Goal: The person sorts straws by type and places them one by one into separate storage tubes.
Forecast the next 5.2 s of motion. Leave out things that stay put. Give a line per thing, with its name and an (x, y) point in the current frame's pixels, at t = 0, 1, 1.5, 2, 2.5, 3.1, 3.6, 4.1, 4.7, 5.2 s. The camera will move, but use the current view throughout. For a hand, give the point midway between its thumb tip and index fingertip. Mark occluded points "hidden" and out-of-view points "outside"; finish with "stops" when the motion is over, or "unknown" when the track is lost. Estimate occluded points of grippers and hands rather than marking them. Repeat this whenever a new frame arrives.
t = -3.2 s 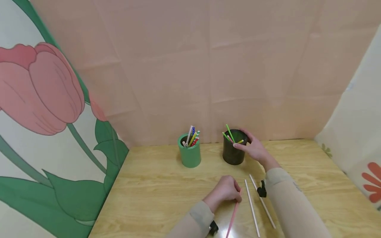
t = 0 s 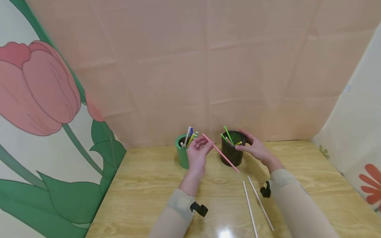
pink straw: hidden (215, 134) (230, 139) stops
white straw: (250, 210) (250, 210) (250, 210) (250, 210) (250, 210) (250, 210) (246, 209) (244, 209) (241, 208) (238, 206)

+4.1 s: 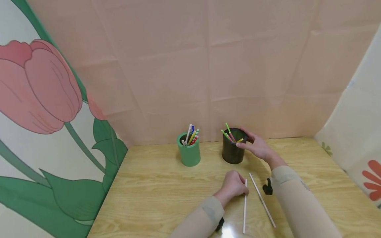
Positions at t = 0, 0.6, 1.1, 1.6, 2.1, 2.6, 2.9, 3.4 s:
white straw: (245, 206) (242, 205) (239, 204) (237, 201) (236, 197) (232, 186) (230, 179) (221, 158)

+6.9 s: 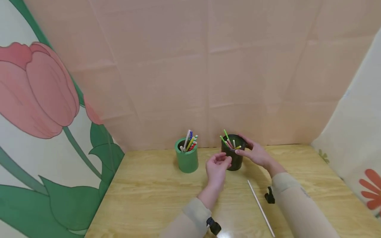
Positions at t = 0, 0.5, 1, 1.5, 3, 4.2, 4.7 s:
white straw: (261, 209) (261, 209) (261, 207) (261, 208) (247, 207) (235, 200) (225, 176)

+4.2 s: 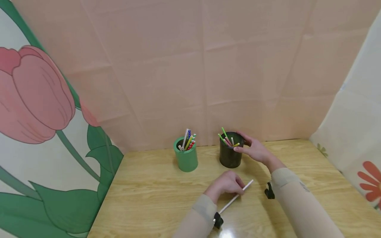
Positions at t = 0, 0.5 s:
white straw: (235, 198) (224, 174)
left hand: (251, 193) (236, 170)

